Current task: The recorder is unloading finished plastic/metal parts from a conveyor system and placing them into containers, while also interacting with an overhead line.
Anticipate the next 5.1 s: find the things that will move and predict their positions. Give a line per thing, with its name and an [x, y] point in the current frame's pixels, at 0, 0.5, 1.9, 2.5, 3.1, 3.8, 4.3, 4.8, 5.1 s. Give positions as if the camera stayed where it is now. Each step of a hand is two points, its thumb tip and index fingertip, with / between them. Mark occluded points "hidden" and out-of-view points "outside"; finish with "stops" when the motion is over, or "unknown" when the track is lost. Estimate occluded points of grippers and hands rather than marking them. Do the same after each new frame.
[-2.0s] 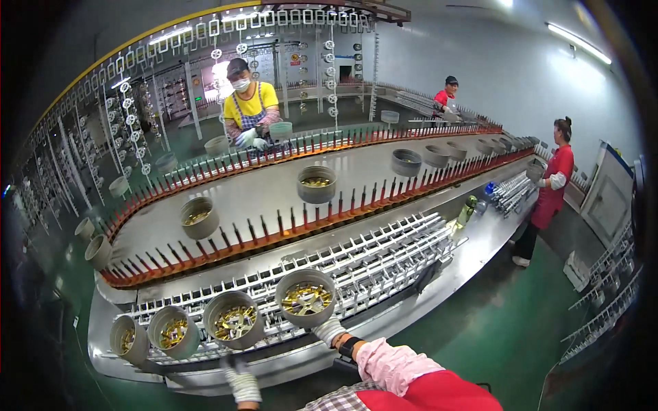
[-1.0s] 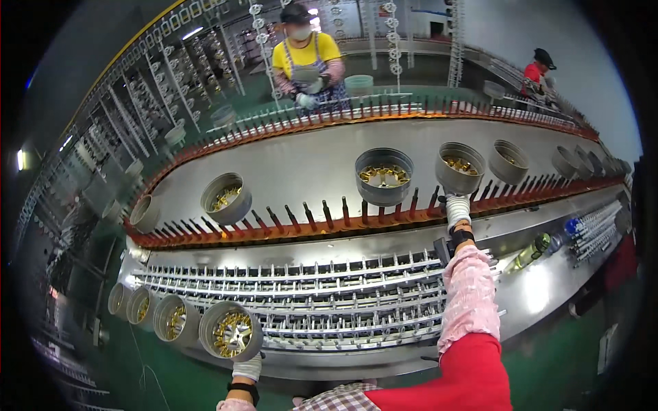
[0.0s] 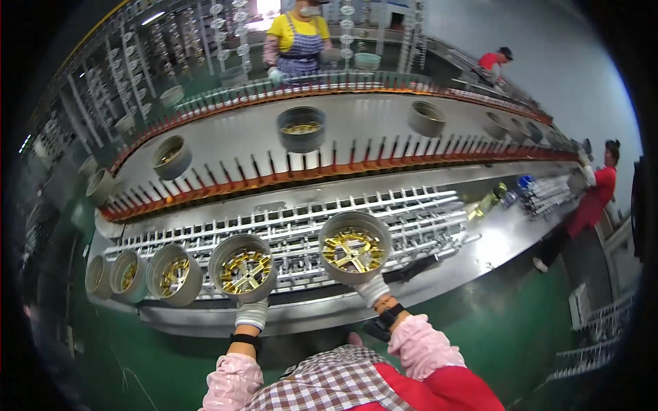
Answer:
long white pegged rack: [283, 290] [285, 286] [284, 291] [289, 298] [290, 288] [293, 285] [254, 298] [190, 348] outside
grey bowl with gold parts: [99, 276] [99, 276] [99, 276] [99, 276] [99, 276] [99, 276] [99, 276] [59, 278] hidden
greenish bowl with gold parts: [129, 276] [129, 276] [129, 276] [129, 276] [129, 276] [129, 276] [129, 276] [97, 280] hidden
grey bowl with gold parts: [174, 275] [174, 275] [174, 275] [174, 275] [174, 275] [174, 275] [174, 275] [154, 298] [110, 377]
grey bowl with gold parts: [243, 268] [243, 268] [243, 268] [243, 268] [243, 268] [243, 268] [243, 268] [248, 322] outside
grey bowl with gold parts: [355, 248] [352, 252] [381, 246] [381, 246] [381, 246] [381, 246] [381, 246] [393, 343] outside
grey bowl with gold parts: [496, 125] [496, 125] [496, 125] [458, 131] [476, 203] [431, 237] [463, 210] hidden hidden
left hand: [261, 298]/[259, 287] [262, 294]/[259, 284] [260, 303]/[257, 304] [262, 317]/[258, 315] [262, 309]/[257, 304] [272, 297]/[270, 296] [240, 301]/[244, 298] [180, 339]/[194, 323] outside/[160, 401]
right hand: [346, 267]/[344, 263] [343, 278]/[341, 272] [466, 174]/[470, 166] [440, 152]/[440, 150] [442, 236]/[439, 229] [412, 265]/[412, 260] [403, 260]/[401, 256] [306, 334]/[300, 326] [300, 365]/[291, 359]

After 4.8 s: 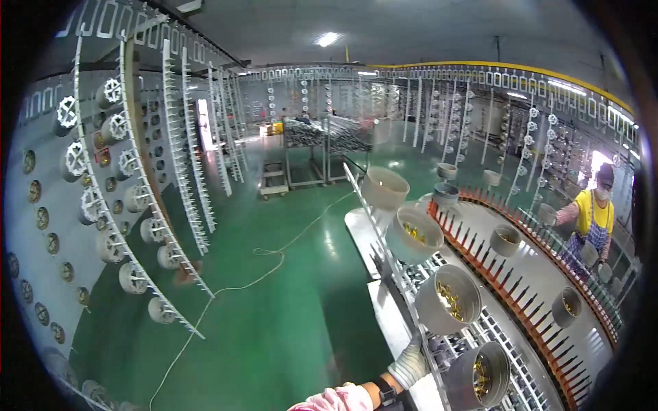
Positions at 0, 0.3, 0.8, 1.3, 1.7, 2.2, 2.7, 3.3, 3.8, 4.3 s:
long white pegged rack: [424, 344] [365, 353] hidden hidden hidden [37, 292] hidden hidden hidden hidden
grey bowl with gold parts: [385, 188] [308, 109] [34, 147] hidden hidden hidden hidden hidden hidden hidden
greenish bowl with gold parts: [415, 234] [356, 182] [72, 280] hidden hidden hidden hidden hidden hidden hidden
grey bowl with gold parts: [449, 299] [418, 294] outside hidden hidden hidden [30, 273] hidden hidden hidden
grey bowl with gold parts: [478, 378] [460, 403] hidden [74, 381] hidden [56, 334] hidden hidden hidden hidden
bunch of white pegged racks: [181, 164] [181, 164] [181, 164] [181, 164] [181, 164] [181, 164] [181, 164] [181, 164] [203, 166] [228, 168]
left hand: [415, 331]/[433, 337] [354, 333]/[377, 334] [173, 396]/[198, 392] [47, 293]/[46, 284] [51, 301]/[45, 292] [51, 305]/[47, 308] [148, 226]/[136, 218] [156, 168]/[152, 169] unknown
right hand: outside outside outside outside outside/[306, 405] [298, 390]/[301, 386] [322, 325]/[323, 323] [311, 296]/[314, 297] [278, 267]/[283, 272] [285, 257]/[295, 258]

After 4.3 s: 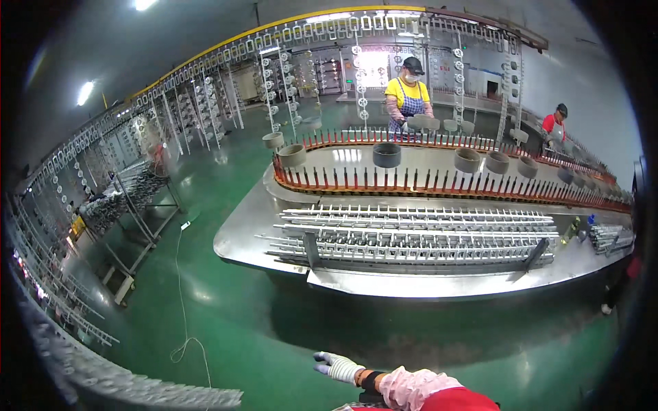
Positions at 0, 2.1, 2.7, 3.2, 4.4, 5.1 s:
bunch of white pegged racks: [134, 385] [470, 228] [489, 245] [468, 241] [427, 230] [427, 230]
grey bowl with gold parts: [498, 162] [498, 162] [498, 162] [498, 162] [498, 162] [373, 117]
right hand: [316, 368]/[315, 355] [501, 220]/[499, 216] [520, 238]/[519, 233] [524, 248]/[521, 231] [481, 232]/[479, 226] [481, 214]/[482, 211]

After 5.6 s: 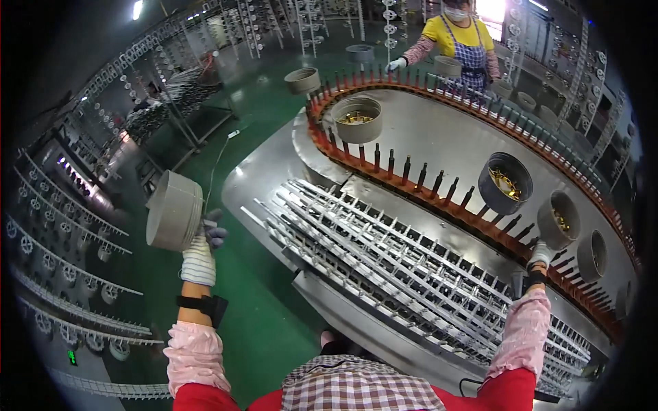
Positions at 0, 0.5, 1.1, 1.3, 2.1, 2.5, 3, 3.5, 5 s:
long white pegged rack: [380, 313] [380, 313] [380, 313] [380, 313] [424, 328] [418, 318] [414, 328] [412, 333] [468, 345]
grey bowl with gold parts: [175, 211] [226, 211] [299, 227] [307, 235] [305, 235] [312, 235] stops
grey bowl with gold parts: [558, 219] [565, 258] [448, 327] [441, 316] [396, 287] [385, 284] stops
grey bowl with gold parts: hidden hidden hidden hidden [619, 283] [619, 283] [619, 283] [612, 240] [461, 332]
left hand: [204, 216]/[213, 205] [275, 229]/[280, 229] [323, 254]/[331, 246] [323, 263]/[331, 256] [324, 268]/[330, 261] [323, 262]/[324, 260] [313, 262]/[309, 258] [315, 270]/[309, 267] [327, 264]/[324, 266]
right hand: [536, 239]/[540, 241] [536, 253]/[530, 240] [420, 325]/[422, 316] [412, 317]/[411, 316] [384, 295]/[392, 284] [400, 331]/[403, 319] [572, 284]/[578, 283] [568, 260]/[571, 254] [436, 325]/[441, 316]

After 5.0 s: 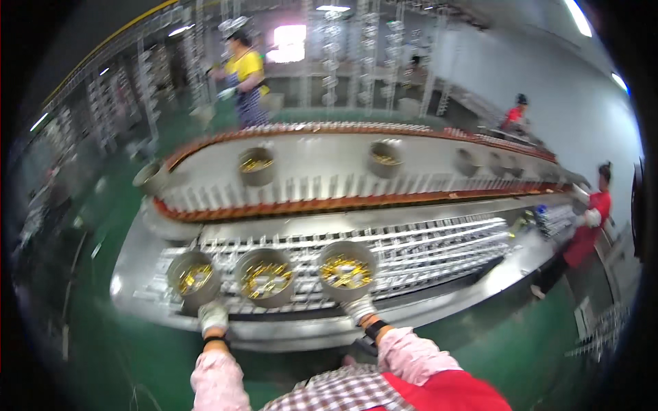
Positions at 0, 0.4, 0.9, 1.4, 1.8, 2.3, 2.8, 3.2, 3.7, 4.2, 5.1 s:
long white pegged rack: [375, 288] [374, 292] [386, 293] [396, 285] [390, 284] [384, 289] [377, 291] [372, 284] [429, 278] [421, 281] [438, 276]
grey bowl with gold parts: [347, 270] [338, 271] [331, 275] stops
grey bowl with gold parts: [497, 164] [497, 164] [497, 164] [457, 169] [475, 164] [422, 253] [406, 261] [389, 262] [418, 259] stops
dark blue-grey bowl with gold parts: hidden hidden hidden hidden hidden hidden hidden [528, 170] [528, 170] [501, 172] [517, 182]
left hand: [221, 307]/[220, 312] [307, 315]/[301, 305] [318, 311]/[313, 306] [329, 313]/[324, 307] [327, 310]/[322, 304] [334, 298]/[330, 289] [335, 295]/[332, 287] [359, 302]/[344, 294] [385, 300]/[380, 297] [373, 308]/[370, 312] [391, 302]/[385, 300]
right hand: [334, 291]/[332, 282] [335, 301]/[331, 291] [461, 199]/[461, 194] [446, 188]/[445, 185] [458, 198]/[456, 193] [401, 278]/[399, 276] [391, 287]/[388, 283] [382, 285]/[379, 281] [454, 267]/[443, 260] [487, 189]/[490, 187] [498, 206]/[497, 203]

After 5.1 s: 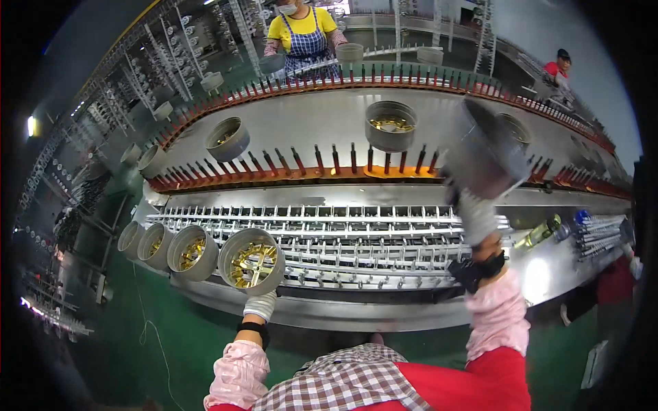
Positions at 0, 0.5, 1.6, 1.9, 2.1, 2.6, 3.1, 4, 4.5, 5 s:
long white pegged rack: [298, 286] [308, 282] [298, 276] [290, 277] [288, 276] [271, 283] [268, 293] [285, 278] [315, 272] [282, 281]
dark blue-grey bowl with gold parts: [483, 149] [374, 261] [336, 264] [354, 264] stops
grey bowl with gold parts: hidden hidden [567, 145] [567, 145] [567, 145] [567, 145] [521, 130] [478, 260] [444, 278] hidden
left hand: [270, 294]/[270, 289] [281, 274]/[282, 263] [274, 282]/[277, 275] [270, 283]/[271, 280] [270, 287]/[271, 284] [268, 293]/[267, 289] [271, 297]/[270, 288] [273, 287]/[273, 284] [294, 278]/[289, 267] [236, 262]/[241, 252]
right hand: [460, 194]/[458, 188] [368, 285]/[370, 280] [337, 293]/[342, 278] [351, 309]/[353, 291] [376, 304]/[372, 290] [512, 188]/[515, 181] [494, 159]/[494, 159] [433, 280]/[435, 269] [441, 279]/[444, 270] [374, 300]/[373, 287]

